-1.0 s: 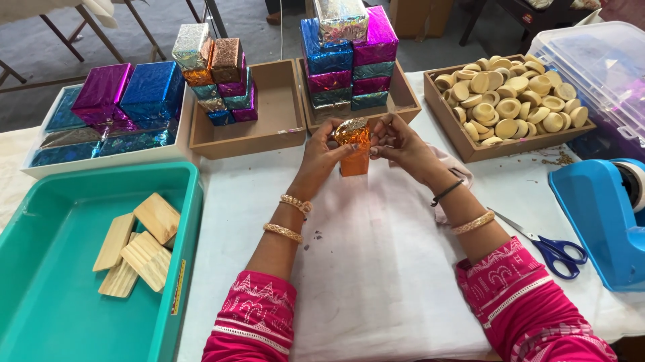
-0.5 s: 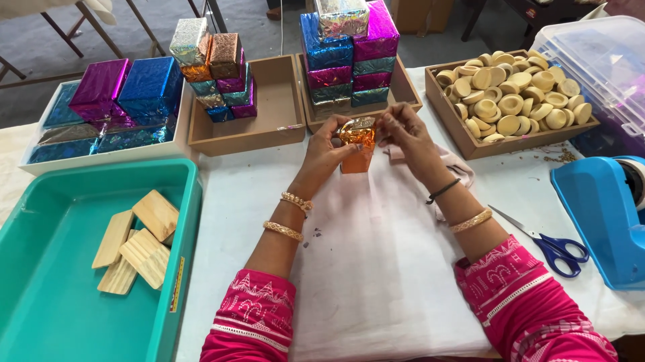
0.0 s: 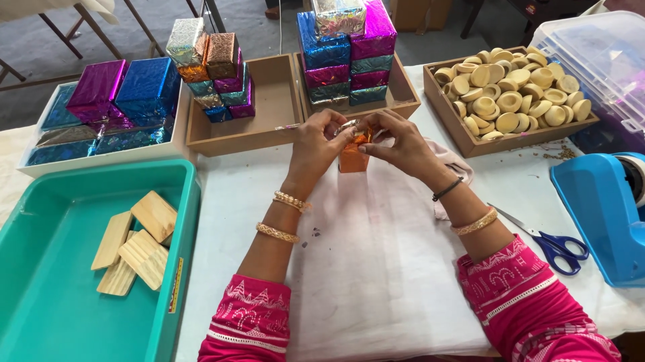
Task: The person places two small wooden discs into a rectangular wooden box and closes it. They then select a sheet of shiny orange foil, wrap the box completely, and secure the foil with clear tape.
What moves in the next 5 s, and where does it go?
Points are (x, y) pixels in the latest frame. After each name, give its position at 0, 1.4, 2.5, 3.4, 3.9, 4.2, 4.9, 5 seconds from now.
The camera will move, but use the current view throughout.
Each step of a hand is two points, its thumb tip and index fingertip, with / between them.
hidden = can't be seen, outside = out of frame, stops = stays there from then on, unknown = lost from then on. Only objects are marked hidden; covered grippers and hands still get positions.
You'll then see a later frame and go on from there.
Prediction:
orange foil-wrapped box: (354, 150) (348, 151) (346, 149) (345, 153) (343, 154) (340, 153) (346, 152) (347, 152)
left hand: (353, 129)/(348, 123) (346, 141)/(348, 127) (350, 135)/(350, 125) (348, 130)/(351, 123) (339, 129)/(327, 128) (337, 144)/(326, 142) (337, 140)/(336, 137) (338, 143)/(339, 139)
right hand: (359, 151)/(360, 127) (357, 148)/(363, 128) (361, 130)/(373, 116) (355, 138)/(357, 125) (353, 139)/(349, 130) (351, 137)/(347, 124) (349, 131)/(345, 114) (349, 132)/(346, 116)

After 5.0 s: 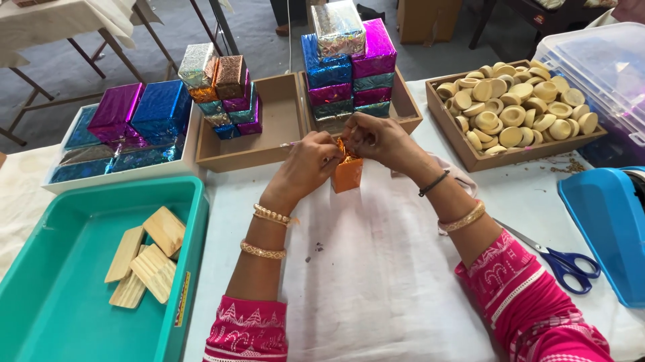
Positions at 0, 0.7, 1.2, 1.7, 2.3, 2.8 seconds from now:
left hand: (338, 159)/(340, 155) (342, 152)/(333, 133) (341, 151)/(337, 145) (345, 149)/(332, 143) (344, 151)/(342, 145) (341, 154)/(337, 149)
right hand: (349, 148)/(347, 133) (343, 149)/(335, 137) (345, 146)/(343, 142) (343, 146)/(345, 140) (348, 147)/(344, 138) (353, 152)/(350, 148)

